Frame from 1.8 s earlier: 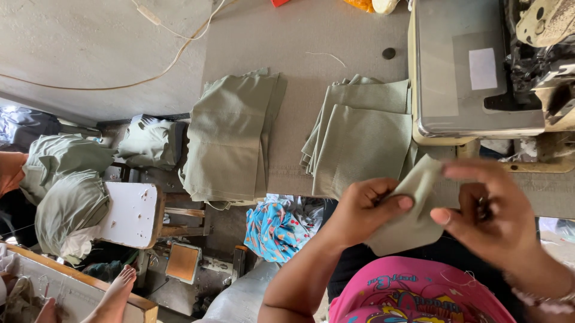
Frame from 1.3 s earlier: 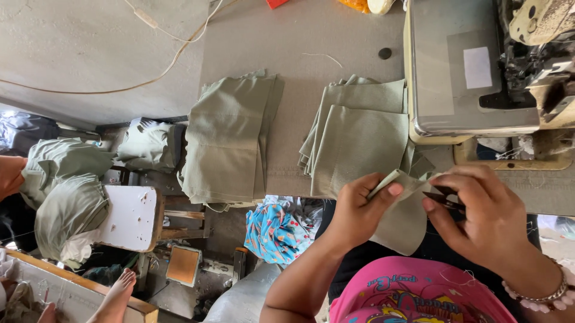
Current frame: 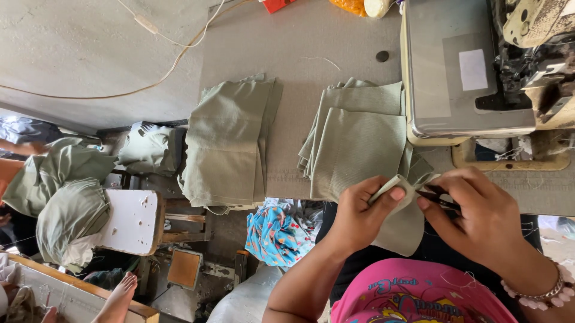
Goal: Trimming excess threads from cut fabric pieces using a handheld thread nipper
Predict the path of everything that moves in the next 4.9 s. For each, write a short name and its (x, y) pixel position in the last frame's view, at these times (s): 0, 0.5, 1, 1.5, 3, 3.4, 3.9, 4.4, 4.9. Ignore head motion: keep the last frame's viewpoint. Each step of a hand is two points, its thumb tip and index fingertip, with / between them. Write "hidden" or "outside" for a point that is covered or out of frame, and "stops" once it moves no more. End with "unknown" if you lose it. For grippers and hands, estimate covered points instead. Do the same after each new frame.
black thread nipper: (442, 198) (441, 199) (443, 198) (438, 200) (441, 203) (438, 200) (436, 200) (441, 201) (445, 213)
right hand: (424, 198)/(432, 186) (423, 200)/(431, 188) (423, 198)/(433, 185) (421, 197)/(427, 189) (421, 200)/(427, 189) (421, 198)/(429, 191) (420, 200)/(428, 192) (422, 198)/(433, 192) (423, 211)/(430, 198)

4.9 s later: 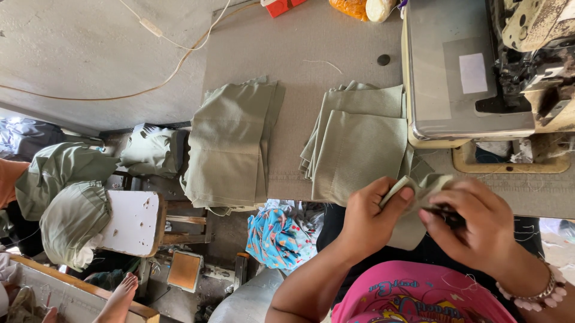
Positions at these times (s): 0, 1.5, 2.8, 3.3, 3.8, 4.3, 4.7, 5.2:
black thread nipper: (446, 214) (457, 220) (441, 207) (442, 209) (460, 228) (440, 206) (453, 222) (441, 209)
right hand: (424, 213)/(431, 200) (442, 224)/(449, 214) (424, 206)/(432, 198) (423, 209)/(435, 202) (442, 230)/(455, 221) (422, 205)/(434, 200) (429, 223)/(440, 215) (422, 205)/(435, 203)

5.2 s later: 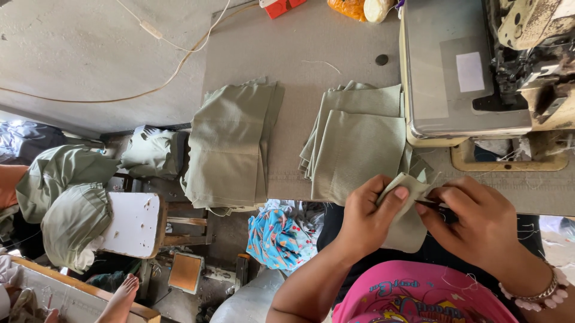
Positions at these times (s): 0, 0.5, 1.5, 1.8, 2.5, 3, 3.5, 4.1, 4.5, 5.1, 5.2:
black thread nipper: (438, 206) (451, 222) (437, 208) (436, 208) (436, 208) (433, 209) (434, 212) (432, 209) (437, 218) (432, 211) (432, 211)
right hand: (420, 203)/(433, 200) (429, 221)/(439, 212) (420, 204)/(431, 202) (420, 204)/(431, 201) (420, 206)/(432, 203) (418, 207)/(430, 202) (417, 210)/(427, 204) (418, 206)/(430, 206) (419, 216)/(430, 209) (417, 209)/(430, 208) (417, 209)/(430, 211)

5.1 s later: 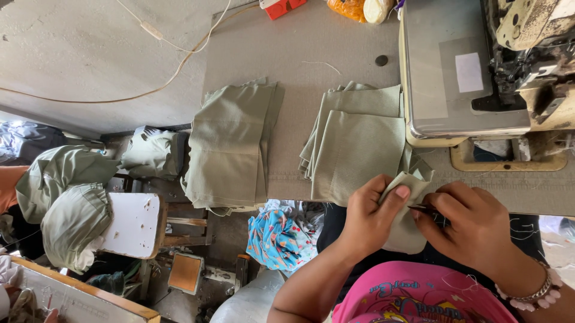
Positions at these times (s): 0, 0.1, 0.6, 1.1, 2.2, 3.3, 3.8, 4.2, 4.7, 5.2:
black thread nipper: (431, 211) (431, 211) (445, 228) (433, 214) (430, 216) (430, 219) (429, 217) (438, 232) (428, 222) (428, 217)
right hand: (417, 208)/(429, 208) (416, 209)/(430, 211) (421, 225)/(434, 220) (415, 212)/(429, 211) (413, 213)/(426, 213) (414, 216)/(426, 211) (411, 215)/(424, 213) (416, 231)/(428, 224) (411, 219)/(423, 210) (411, 215)/(422, 212)

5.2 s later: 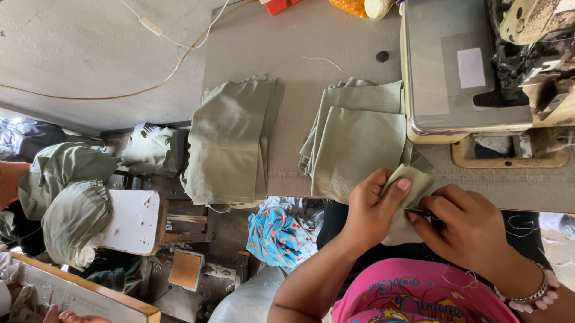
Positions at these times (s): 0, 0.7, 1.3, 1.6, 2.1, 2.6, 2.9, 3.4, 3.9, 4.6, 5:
sage green fabric piece: (404, 204) (407, 203) (405, 203) (405, 204) (406, 206) (407, 205) (408, 208) (408, 206) (407, 227) (411, 228) (447, 207)
black thread nipper: (429, 214) (430, 219) (425, 214) (425, 216) (447, 218) (445, 231) (444, 224) (436, 231) (452, 241) (459, 247) (519, 184)
left hand: (405, 182)/(391, 199) (409, 184)/(392, 202) (404, 182)/(392, 198) (406, 183)/(392, 200) (406, 181)/(390, 198) (407, 181)/(389, 199) (415, 186)/(396, 203) (410, 182)/(391, 200) (417, 186)/(396, 206) (422, 189)/(406, 206) (429, 216)/(399, 223)
right hand: (412, 212)/(423, 209) (412, 214)/(425, 213) (410, 212)/(420, 209) (411, 213)/(425, 214) (419, 220)/(423, 203) (419, 226)/(419, 225) (418, 226)/(425, 236) (429, 232)/(417, 210) (427, 235)/(420, 246) (442, 232)/(427, 223) (475, 183)/(483, 170)

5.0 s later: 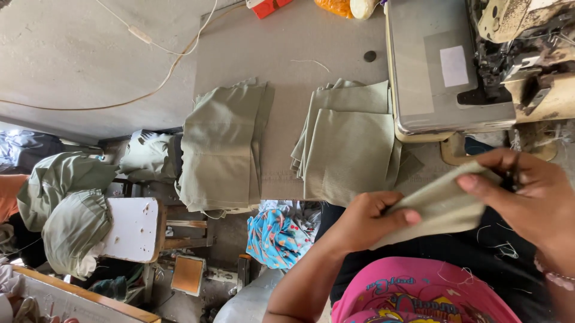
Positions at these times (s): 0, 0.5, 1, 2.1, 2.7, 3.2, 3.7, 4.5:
sage green fabric piece: (438, 206) (408, 202) (409, 204) (410, 203) (409, 203) (416, 201) (410, 201) (411, 202)
black thread nipper: (509, 180) (443, 214) stops
left hand: (418, 216)/(390, 224) (396, 188)/(381, 208) (403, 190)/(381, 209) (403, 190)/(380, 209) (403, 189)/(382, 209) (408, 190)/(385, 211) (402, 186)/(381, 207) (404, 183)/(382, 204)
right hand: (465, 180)/(473, 167) (431, 225)/(429, 200) (429, 219)/(432, 200) (430, 219)/(433, 202) (430, 220)/(433, 204) (428, 224)/(430, 207) (427, 215)/(430, 202) (426, 218)/(436, 208)

